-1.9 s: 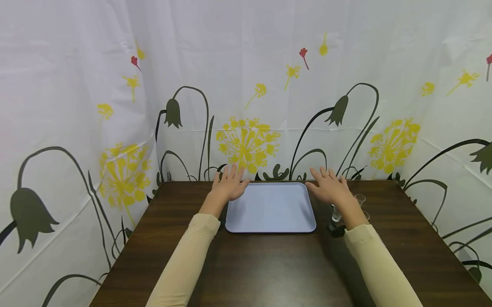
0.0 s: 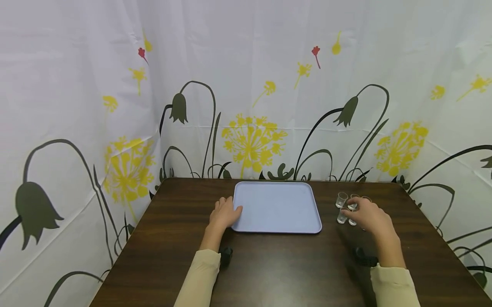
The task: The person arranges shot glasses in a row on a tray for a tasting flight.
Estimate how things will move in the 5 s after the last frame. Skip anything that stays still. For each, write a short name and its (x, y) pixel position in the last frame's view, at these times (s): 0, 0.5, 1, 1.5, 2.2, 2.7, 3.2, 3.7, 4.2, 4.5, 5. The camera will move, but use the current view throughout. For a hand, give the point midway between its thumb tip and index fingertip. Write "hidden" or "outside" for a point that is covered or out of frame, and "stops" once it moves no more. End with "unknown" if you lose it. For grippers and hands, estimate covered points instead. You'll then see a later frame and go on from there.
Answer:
clear shot glass: (343, 216) (343, 216) (340, 214) (337, 211) (334, 206) (321, 196) (299, 193) (280, 195) (266, 196) (258, 199) (255, 201)
right hand: (333, 206) (333, 210) (331, 210) (325, 208) (323, 206) (308, 196) (288, 192) (269, 195) (256, 195) (248, 197) (245, 198)

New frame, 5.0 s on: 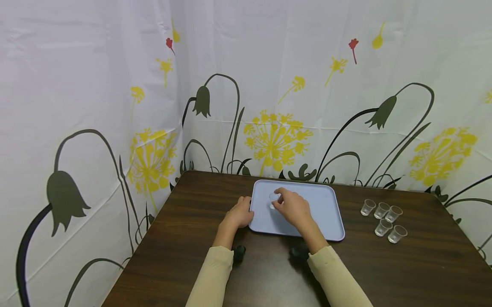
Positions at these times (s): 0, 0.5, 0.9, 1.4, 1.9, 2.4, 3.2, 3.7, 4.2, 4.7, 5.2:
clear shot glass: (383, 228) (383, 228) (383, 228) (383, 228) (383, 228) (383, 228) (383, 228) (382, 229) (380, 226) (372, 222) (371, 219)
right hand: (264, 198) (263, 198) (273, 199) (301, 203) (336, 210) (360, 214) (375, 223) (372, 224) (368, 221) (358, 219) (357, 214)

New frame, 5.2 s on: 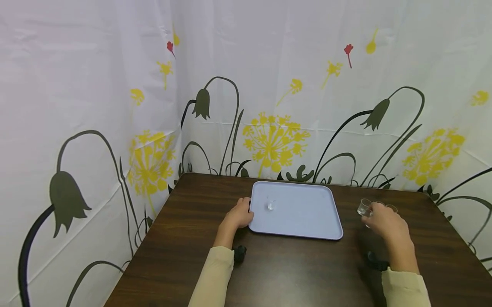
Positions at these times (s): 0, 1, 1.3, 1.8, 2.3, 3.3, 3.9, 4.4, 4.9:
clear shot glass: (369, 217) (319, 198) (307, 197) (294, 197) (286, 199) (280, 201) stops
right hand: (354, 213) (306, 196) (295, 194) (283, 196) (275, 197) (270, 198) (270, 198) (280, 197) (299, 199)

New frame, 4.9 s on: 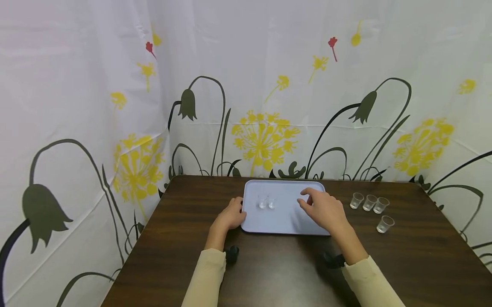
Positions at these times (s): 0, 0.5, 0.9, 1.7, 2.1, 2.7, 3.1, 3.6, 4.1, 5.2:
clear shot glass: (385, 224) (385, 224) (385, 224) (385, 224) (385, 224) (385, 224) (386, 224) (383, 222) (371, 214) (317, 194)
right hand: (290, 197) (323, 203) (353, 206) (374, 214) (372, 218) unknown

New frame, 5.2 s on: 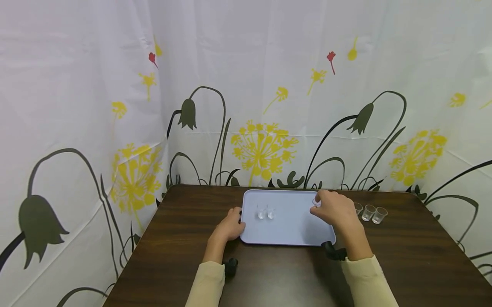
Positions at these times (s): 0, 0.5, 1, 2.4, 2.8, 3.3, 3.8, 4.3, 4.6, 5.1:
clear shot glass: (317, 203) (302, 202) (291, 203) (281, 210) stops
right hand: (305, 205) (289, 201) (279, 201) (271, 207) (271, 206) (285, 200) (312, 200) (331, 201) (339, 204) (344, 204)

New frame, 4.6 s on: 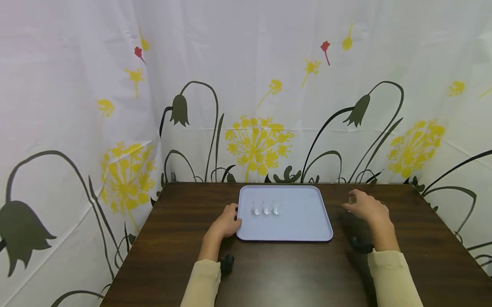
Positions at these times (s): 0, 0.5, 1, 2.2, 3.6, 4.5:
clear shot glass: (352, 201) (353, 205) (345, 201) (331, 198) (290, 203) (289, 205)
right hand: (336, 199) (341, 199) (333, 200) (321, 198) (279, 202) (277, 206)

